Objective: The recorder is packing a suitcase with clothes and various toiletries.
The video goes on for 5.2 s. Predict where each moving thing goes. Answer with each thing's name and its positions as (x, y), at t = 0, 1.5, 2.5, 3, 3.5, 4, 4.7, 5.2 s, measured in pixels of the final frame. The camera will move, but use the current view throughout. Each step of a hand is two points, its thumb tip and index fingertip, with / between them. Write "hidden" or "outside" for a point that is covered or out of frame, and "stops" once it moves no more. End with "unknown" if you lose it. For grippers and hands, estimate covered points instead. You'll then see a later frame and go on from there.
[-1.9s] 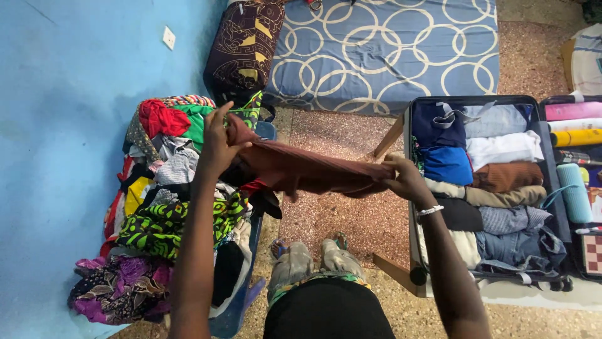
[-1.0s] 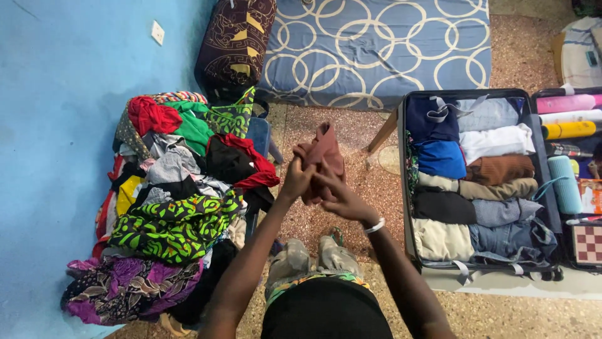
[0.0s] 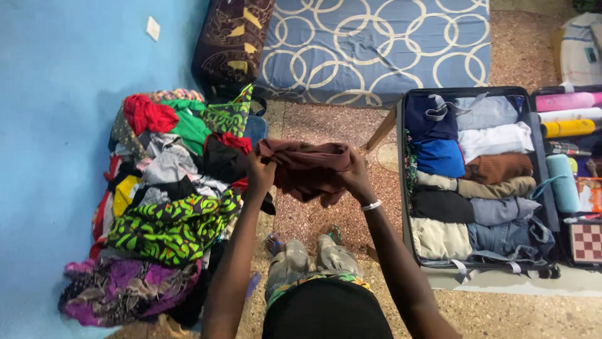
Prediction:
maroon garment: (307, 169) (437, 190) (427, 201) (426, 212) (434, 194) (425, 174) (434, 179) (429, 181)
left hand: (276, 158)/(271, 149) (435, 206)/(447, 192) (420, 233)/(431, 212) (415, 225)/(413, 209) (412, 209)/(416, 183) (401, 186)/(412, 161) (399, 199)/(417, 166) (395, 189)/(412, 171)
right hand: (324, 168)/(328, 149) (418, 234)/(432, 244) (423, 215)/(423, 217) (426, 212)/(433, 208) (435, 197)/(456, 186) (425, 181)/(444, 175) (418, 175)/(439, 162) (419, 176)/(440, 165)

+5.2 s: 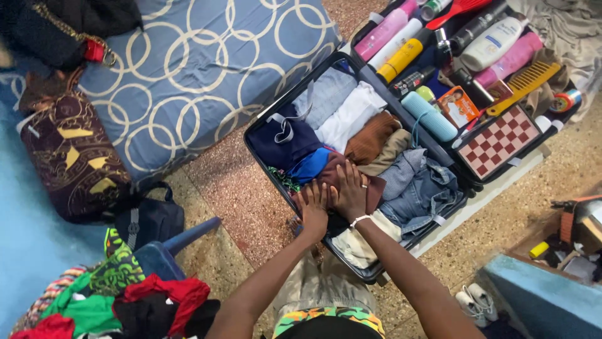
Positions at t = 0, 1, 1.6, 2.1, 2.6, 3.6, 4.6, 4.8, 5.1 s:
grey suitcase strap with buckle: hidden hidden hidden hidden (434, 18) outside outside (458, 14) (442, 20)
grey suitcase strap with buckle: (515, 162) (515, 162) (515, 162) (515, 162) (515, 163) (513, 159) (591, 105) outside (556, 104)
left hand: (323, 205)/(323, 181) (331, 202)/(319, 175) (335, 210)/(321, 179) (449, 200)/(450, 175) (481, 137)/(480, 119) (355, 13)/(350, 15) (433, 8)/(430, 0) (424, 45)/(422, 36) (415, 43)/(411, 39)
right hand: (330, 186)/(340, 164) (325, 191)/(326, 166) (331, 194)/(335, 168) (488, 178)/(489, 170) (498, 167)/(502, 168) (507, 168)/(506, 168) (584, 120)/(570, 113) (588, 131)/(571, 116) (535, 120)/(525, 113)

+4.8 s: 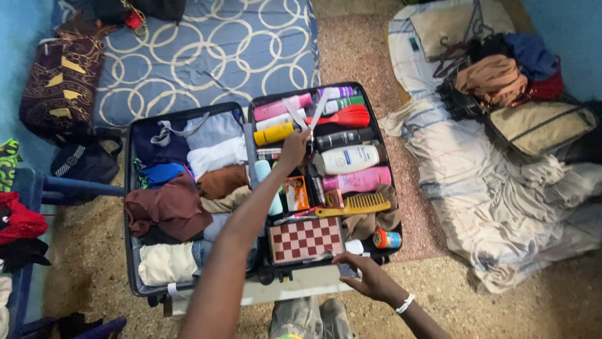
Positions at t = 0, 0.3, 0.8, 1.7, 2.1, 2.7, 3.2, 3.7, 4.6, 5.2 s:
grey suitcase strap with buckle: (309, 124) (312, 124) (311, 124) (308, 116) (309, 115) (311, 136) (309, 142) (309, 144) stops
grey suitcase strap with buckle: (340, 260) (333, 243) (336, 218) (340, 212) (327, 208) (314, 169) (315, 172) (315, 173) (313, 175) (318, 178)
left hand: (306, 137)/(310, 129) (313, 133)/(313, 128) (314, 131)/(312, 120) (307, 123)/(307, 125) (309, 121)/(311, 121) (312, 145)/(312, 146) (311, 150)/(312, 152) (311, 151)/(312, 154) (303, 149)/(300, 143) (314, 148)/(300, 126)
right hand: (341, 282)/(335, 260) (332, 249)/(327, 238) (342, 219)/(331, 213) (337, 204)/(337, 198) (331, 205)/(327, 196) (317, 159)/(325, 157) (318, 160)/(329, 163) (319, 161)/(328, 164) (316, 167)/(321, 162) (316, 147)/(325, 124)

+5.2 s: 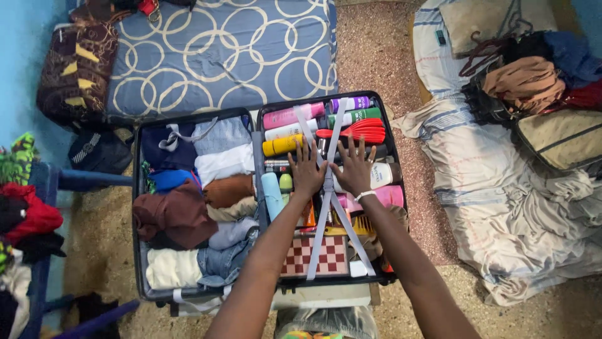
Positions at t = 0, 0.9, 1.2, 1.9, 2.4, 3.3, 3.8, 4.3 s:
light blue bottle: (272, 195) (272, 195) (272, 195) (292, 184) (288, 177) (286, 169) (290, 174) (288, 167)
grey suitcase strap with buckle: (328, 160) (328, 160) (328, 160) (328, 160) (317, 162) (309, 156) (312, 156) (314, 160)
grey suitcase strap with buckle: (328, 196) (328, 196) (328, 196) (328, 194) (319, 191) (316, 187) (320, 188) (321, 191)
small lime green bottle: (286, 185) (286, 185) (286, 185) (286, 185) (286, 185) (286, 185) (274, 193) (271, 208)
left hand: (326, 164)/(312, 141) (305, 200)/(288, 180) (290, 222)/(278, 203) (293, 204)/(278, 191) (267, 187)/(274, 168) (279, 175)/(262, 164) (281, 193)/(264, 184) (308, 202)/(302, 186)
right hand: (328, 164)/(339, 141) (328, 190)/(334, 170) (314, 230)/(316, 207) (330, 207)/(335, 191) (314, 179)/(324, 168) (303, 176)/(319, 167) (310, 178)/(321, 165) (310, 176)/(321, 167)

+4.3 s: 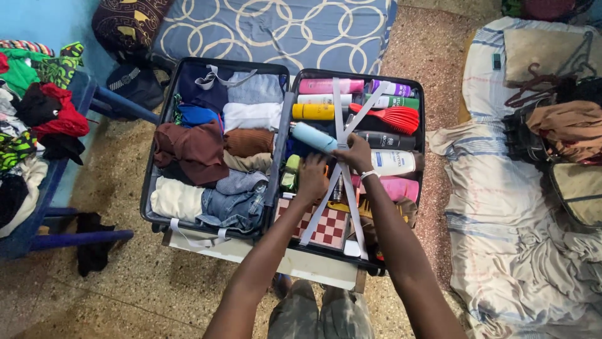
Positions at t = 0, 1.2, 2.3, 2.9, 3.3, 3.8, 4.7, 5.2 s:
light blue bottle: (314, 137) (319, 151) (325, 147) (305, 145) stops
left hand: (324, 175)/(323, 158) (311, 157)/(308, 142) (312, 146)/(311, 128) (347, 123)/(332, 122) (336, 128)/(325, 126) (332, 131)/(329, 125) (319, 160)/(323, 144) (324, 141)/(321, 128)
right hand: (333, 151)/(347, 146) (334, 147)/(342, 143) (373, 143)/(371, 141) (379, 176)/(375, 172) (378, 178)/(375, 173) (378, 179)/(374, 176) (330, 174)/(333, 163) (340, 161)/(344, 157)

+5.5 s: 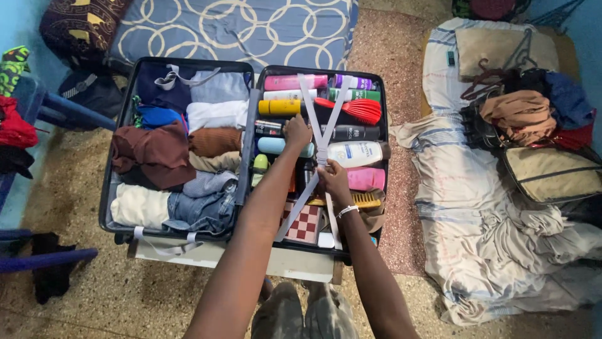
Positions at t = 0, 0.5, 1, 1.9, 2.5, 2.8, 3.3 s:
small black and silver tube: (269, 127) (287, 114) (298, 153) (279, 120) (272, 135) stops
left hand: (315, 125)/(302, 119) (293, 121)/(287, 113) (300, 152)/(297, 147) (280, 115)/(271, 114) (271, 136)/(265, 119) (273, 153)/(266, 132) (198, 225)/(188, 207)
right hand: (319, 169)/(322, 160) (316, 170)/(316, 162) (313, 167)/(313, 163) (288, 130)/(286, 111) (283, 137)/(279, 119) (278, 154)/(278, 130) (224, 203)/(235, 178)

